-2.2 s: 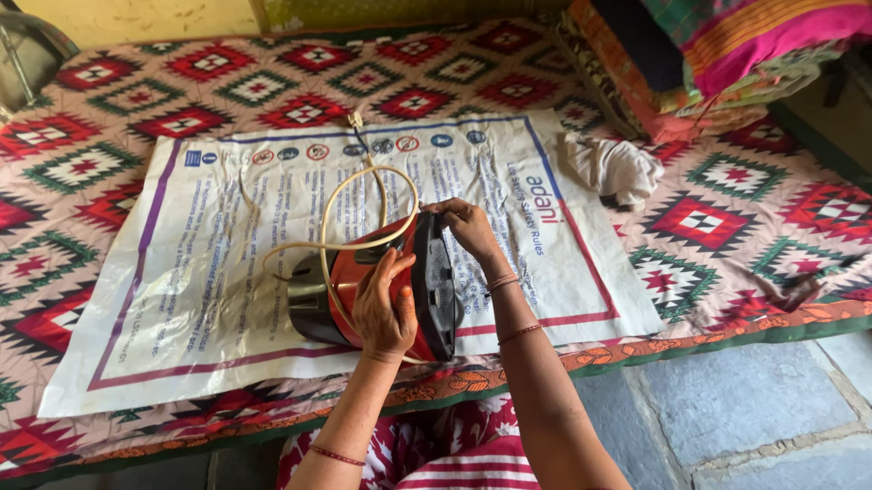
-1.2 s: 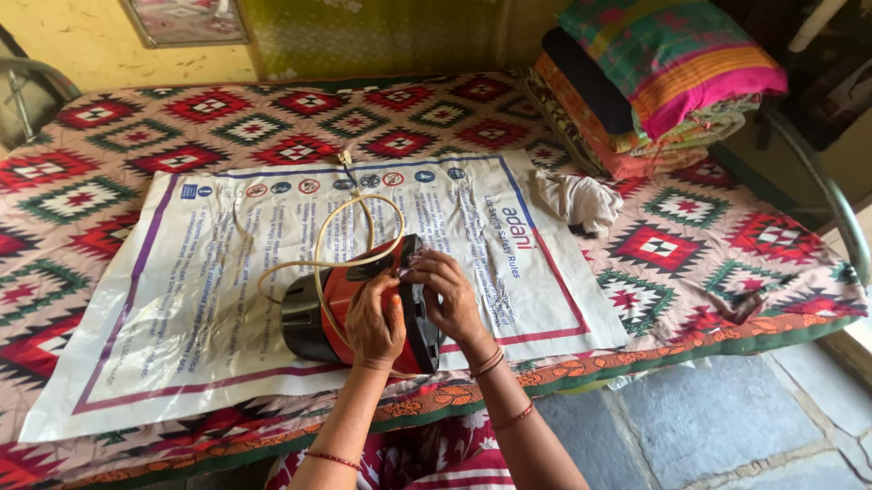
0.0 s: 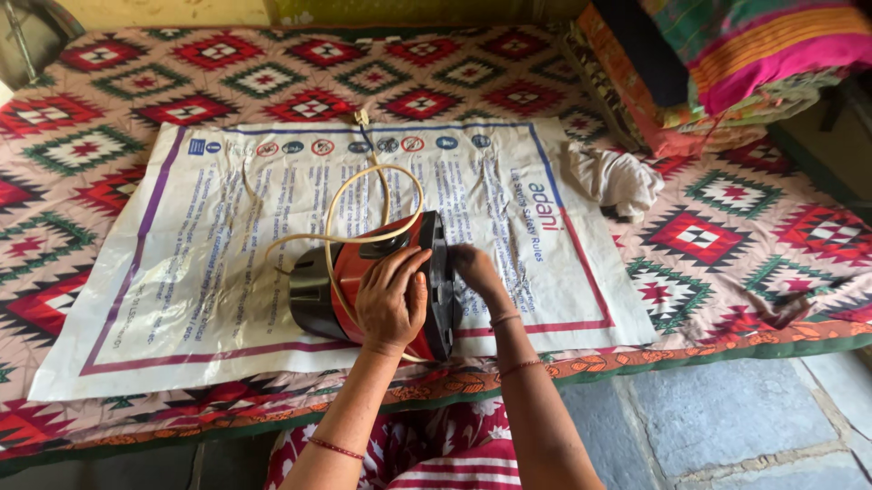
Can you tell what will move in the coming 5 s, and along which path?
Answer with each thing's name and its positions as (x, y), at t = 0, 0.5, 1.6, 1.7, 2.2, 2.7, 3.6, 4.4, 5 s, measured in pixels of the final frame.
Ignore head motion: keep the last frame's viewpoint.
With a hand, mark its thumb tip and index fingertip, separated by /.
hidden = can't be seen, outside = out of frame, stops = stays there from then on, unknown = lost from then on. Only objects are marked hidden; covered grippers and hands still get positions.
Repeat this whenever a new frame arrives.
red and black mixer grinder base with cord: (372, 287) (372, 292) (365, 292) (364, 291) (371, 278) (373, 260) (377, 240) (372, 230) (375, 228)
small pink cleaning rag: hidden hidden (444, 322) (446, 322) (439, 300) (432, 276) (490, 283) (420, 214) (447, 261)
left hand: (420, 270)/(425, 250) (421, 268)/(410, 231) (390, 249)/(396, 214) (391, 245)/(399, 212) (392, 216)/(405, 194) (403, 174)/(414, 183) (407, 147)/(410, 178) (410, 137)/(415, 166) (411, 138)/(405, 174)
right hand: (454, 258)/(448, 251) (444, 209)/(431, 201) (449, 347)/(429, 329) (455, 347)/(431, 328) (435, 266)/(416, 258) (442, 295)/(422, 277) (489, 291)/(489, 277) (430, 233)/(421, 221) (443, 272)/(441, 264)

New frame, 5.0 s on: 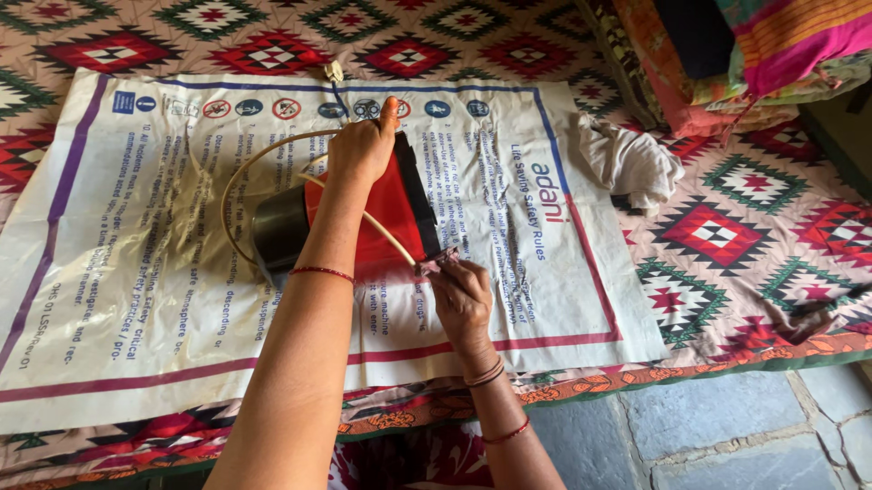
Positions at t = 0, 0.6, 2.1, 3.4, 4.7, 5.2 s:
left hand: (393, 102)/(385, 143) (407, 170)/(397, 149) (431, 251)/(392, 157) (430, 210)/(404, 157) stops
right hand: (431, 276)/(429, 268) (438, 274)/(436, 268) (431, 276)/(430, 266) (430, 254)/(463, 249) (435, 270)/(459, 266) (485, 236)/(476, 242)

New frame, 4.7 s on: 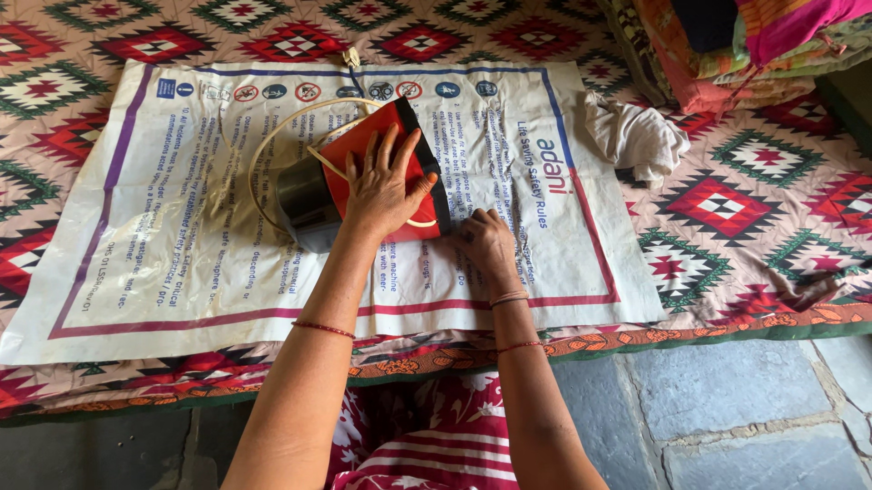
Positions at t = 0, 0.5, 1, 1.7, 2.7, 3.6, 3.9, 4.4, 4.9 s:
red and black mixer grinder base with cord: (362, 180) (361, 180) (364, 183) (356, 158) (345, 127) stops
left hand: (438, 177)/(416, 130) (438, 176)/(416, 130) (427, 163)/(417, 130) (411, 108)/(390, 78) (410, 102)/(398, 66) (401, 87)/(389, 56) stops
right hand: (446, 238)/(468, 235) (494, 208)/(486, 215) (461, 176)/(474, 200) (437, 194)/(465, 198) (418, 140)/(439, 134) (431, 155)/(447, 143) (437, 113)/(444, 129) (413, 131)/(435, 131) (423, 147)/(431, 139)

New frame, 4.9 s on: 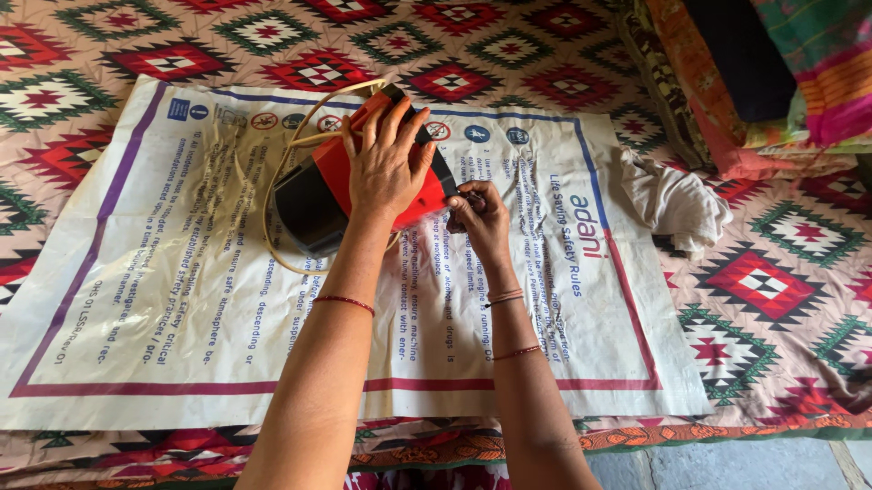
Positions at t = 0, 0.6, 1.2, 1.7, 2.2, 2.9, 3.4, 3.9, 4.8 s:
red and black mixer grinder base with cord: (364, 176) (362, 174) (353, 166) (352, 160) (347, 158) (345, 154) stops
small pink cleaning rag: (470, 204) (464, 223) (465, 177) hidden hidden hidden hidden hidden (468, 121)
left hand: (435, 144)/(423, 110) (431, 138)/(418, 107) (413, 115)/(401, 88) (403, 98)/(390, 70) (393, 94)/(382, 69) (385, 86)/(375, 63) (375, 73)/(367, 59) stops
right hand: (450, 202)/(457, 193) (453, 214)/(467, 198) (439, 183)/(462, 175) (436, 191)/(459, 182) (478, 176)/(473, 178) (432, 176)/(458, 177) (433, 188)/(458, 183) (449, 182)/(451, 168) (447, 113)/(466, 112)

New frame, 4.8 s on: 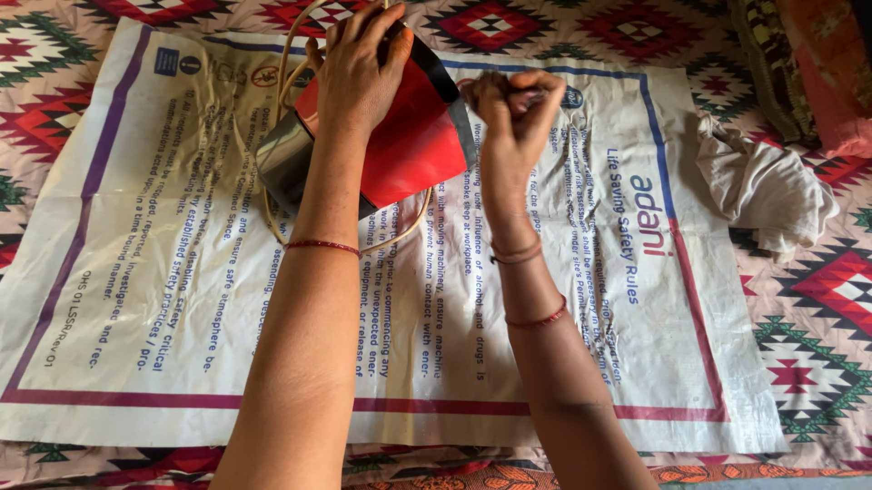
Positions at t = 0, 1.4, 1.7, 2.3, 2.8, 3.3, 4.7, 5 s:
small pink cleaning rag: (518, 99) hidden (393, 155) (455, 140) hidden hidden (370, 244) (513, 163)
left hand: (409, 36)/(399, 10) (380, 30)/(405, 22) (381, 29)/(404, 20) (416, 61)/(410, 56) (405, 62)/(402, 48) (408, 63)/(401, 46) (400, 62)/(395, 46) (401, 63)/(396, 47)
right hand: (491, 89)/(516, 87) (448, 158)/(439, 117) (399, 177)/(393, 151) (460, 166)/(462, 136) (423, 205)/(418, 199) (436, 180)/(443, 173) (372, 234)/(372, 230) (521, 157)/(525, 145)

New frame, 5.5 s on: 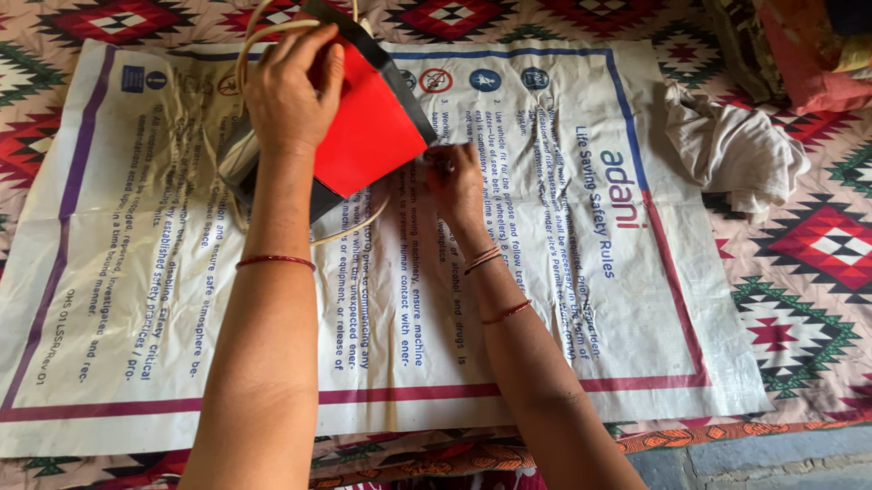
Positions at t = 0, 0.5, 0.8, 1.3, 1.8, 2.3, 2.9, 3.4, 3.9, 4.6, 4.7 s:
red and black mixer grinder base with cord: (326, 120) (320, 116) (303, 93) (306, 95) (293, 93) (308, 100) (310, 94) (308, 94) (312, 96) (336, 133) (340, 139)
small pink cleaning rag: (439, 161) (415, 108) (395, 65) (417, 79) (446, 95) (426, 101) (425, 114) (424, 122) (405, 22) (475, 141) (481, 151)
left hand: (335, 44)/(329, 28) (325, 32)/(320, 13) outside (312, 10)/(305, 3) (358, 41)/outside (385, 68)/outside (384, 61)/outside (380, 57)/outside (350, 37)/outside (395, 122)/(382, 95) (395, 103)/(390, 86)
right hand: (434, 160)/(438, 152) (414, 49)/(424, 65) (354, 33)/(376, 41) (410, 89)/(425, 86) (430, 94)/(442, 81) (430, 117)/(426, 101) (432, 136)/(422, 130) (428, 120)/(422, 115) (423, 32)/(423, 15) (465, 149)/(469, 143) (471, 159)/(475, 155)

